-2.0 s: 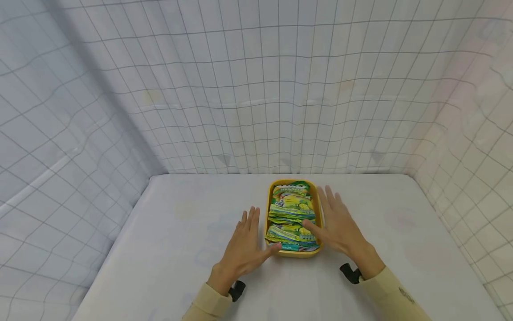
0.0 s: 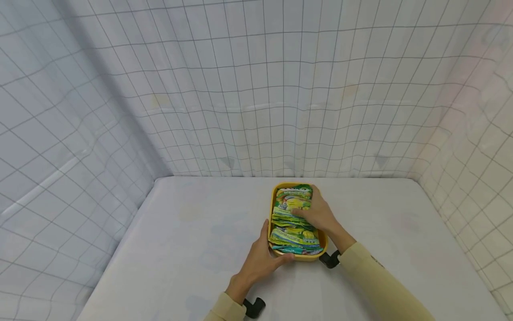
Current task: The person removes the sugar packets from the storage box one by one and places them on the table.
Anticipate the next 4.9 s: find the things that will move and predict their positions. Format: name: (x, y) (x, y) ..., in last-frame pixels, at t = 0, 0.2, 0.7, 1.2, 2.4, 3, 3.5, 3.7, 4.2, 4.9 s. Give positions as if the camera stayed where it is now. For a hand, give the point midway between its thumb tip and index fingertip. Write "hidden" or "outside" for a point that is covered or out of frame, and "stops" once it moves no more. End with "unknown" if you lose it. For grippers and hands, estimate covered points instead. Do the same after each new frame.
green and yellow Fox's candy packet: (293, 202) (293, 203) (292, 202) (292, 202) (298, 199) (312, 193) (325, 191) (331, 191) (341, 194) (345, 196)
right hand: (292, 196) (294, 197) (295, 198) (294, 200) (297, 197) (310, 191) (325, 190) (331, 189) (341, 192) (344, 195)

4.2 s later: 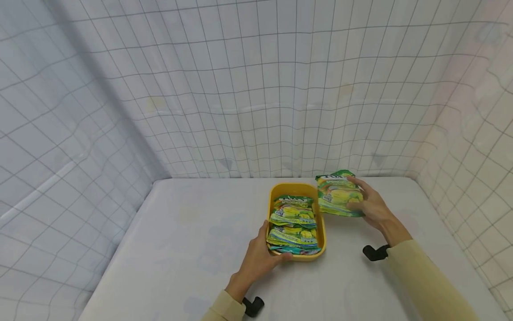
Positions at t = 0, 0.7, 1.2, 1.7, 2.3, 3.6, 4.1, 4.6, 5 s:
right hand: (338, 191) (342, 194) (338, 195) (337, 198) (336, 197) (341, 193) (339, 189) (333, 186) (321, 187)

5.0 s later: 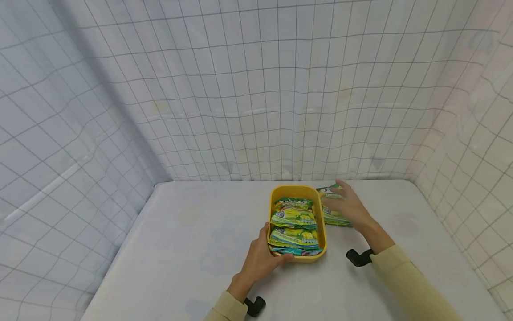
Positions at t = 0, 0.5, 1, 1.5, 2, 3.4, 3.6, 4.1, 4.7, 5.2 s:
right hand: (321, 188) (311, 190) (302, 191) (293, 196) (289, 200) (293, 204) stops

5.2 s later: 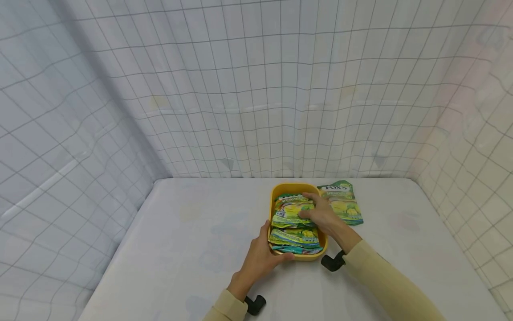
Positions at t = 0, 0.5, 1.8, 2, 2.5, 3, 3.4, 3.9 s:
green and yellow Fox's candy packet: (294, 210) (297, 210) (314, 202) (319, 200) (337, 198) (352, 195) (360, 197) (368, 200)
right hand: (292, 203) (295, 202) (314, 196) (320, 195) (336, 190) (350, 189) (358, 191) (365, 194)

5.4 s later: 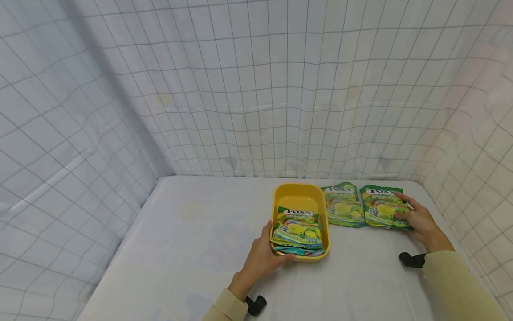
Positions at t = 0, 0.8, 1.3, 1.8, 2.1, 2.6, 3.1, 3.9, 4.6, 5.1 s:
right hand: (383, 201) (380, 200) (380, 202) (386, 203) (385, 201) (379, 196) (367, 193) (356, 190) (341, 191) (331, 192)

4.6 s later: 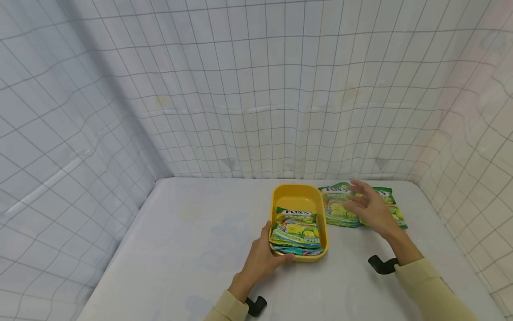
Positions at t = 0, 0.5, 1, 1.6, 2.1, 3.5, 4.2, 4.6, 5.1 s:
right hand: (338, 191) (329, 192) (317, 194) (305, 198) (299, 203) (292, 214) (296, 216) (295, 214) (296, 212)

